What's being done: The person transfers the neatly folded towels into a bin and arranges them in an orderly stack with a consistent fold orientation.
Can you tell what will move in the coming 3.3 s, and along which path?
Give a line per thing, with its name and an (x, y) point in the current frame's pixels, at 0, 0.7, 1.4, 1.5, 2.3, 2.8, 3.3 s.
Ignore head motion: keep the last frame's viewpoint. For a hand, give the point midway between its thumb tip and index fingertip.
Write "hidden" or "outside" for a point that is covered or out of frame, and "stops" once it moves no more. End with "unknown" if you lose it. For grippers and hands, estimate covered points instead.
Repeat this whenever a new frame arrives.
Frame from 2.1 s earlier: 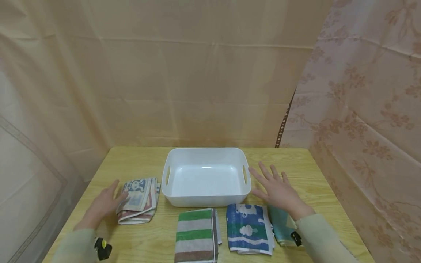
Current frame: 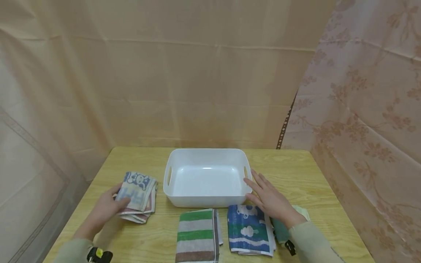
folded cream towel with blue cartoon print: (137, 196) (135, 182) (142, 167) (144, 165) (163, 157) (174, 156) (188, 162)
left hand: (128, 190) (127, 179) (133, 164) (135, 162) (154, 155) (166, 154) (179, 159)

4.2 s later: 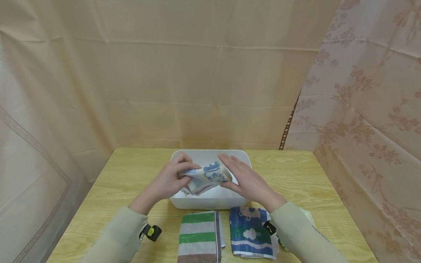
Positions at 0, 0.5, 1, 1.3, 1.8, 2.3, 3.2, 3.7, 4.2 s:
left hand: (197, 175) (197, 178) (199, 180) (203, 185) (206, 188) (204, 181) (198, 171) stops

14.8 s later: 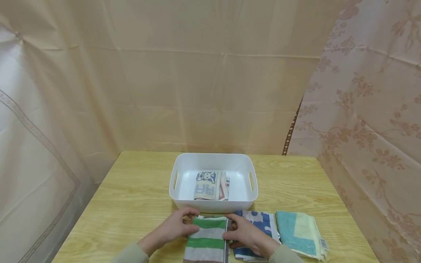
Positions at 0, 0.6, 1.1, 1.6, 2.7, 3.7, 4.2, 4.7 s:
folded green, grey and brown striped towel: (207, 241) (207, 241) (207, 239) (210, 236) (216, 227) (215, 218) (213, 214) (212, 208)
left hand: (201, 223) (201, 223) (201, 223) (202, 221) (200, 209) (202, 206) (201, 202) (199, 196)
right hand: (223, 225) (222, 226) (223, 225) (226, 223) (229, 205) (231, 195) (230, 193) (233, 189)

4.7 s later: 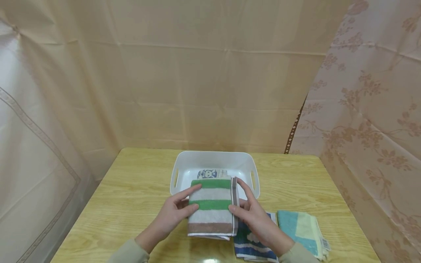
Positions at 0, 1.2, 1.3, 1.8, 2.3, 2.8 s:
folded green, grey and brown striped towel: (213, 207) (214, 205) (214, 204) (215, 201) (215, 196) hidden
left hand: (200, 195) (202, 192) (203, 192) (205, 189) (205, 185) unknown

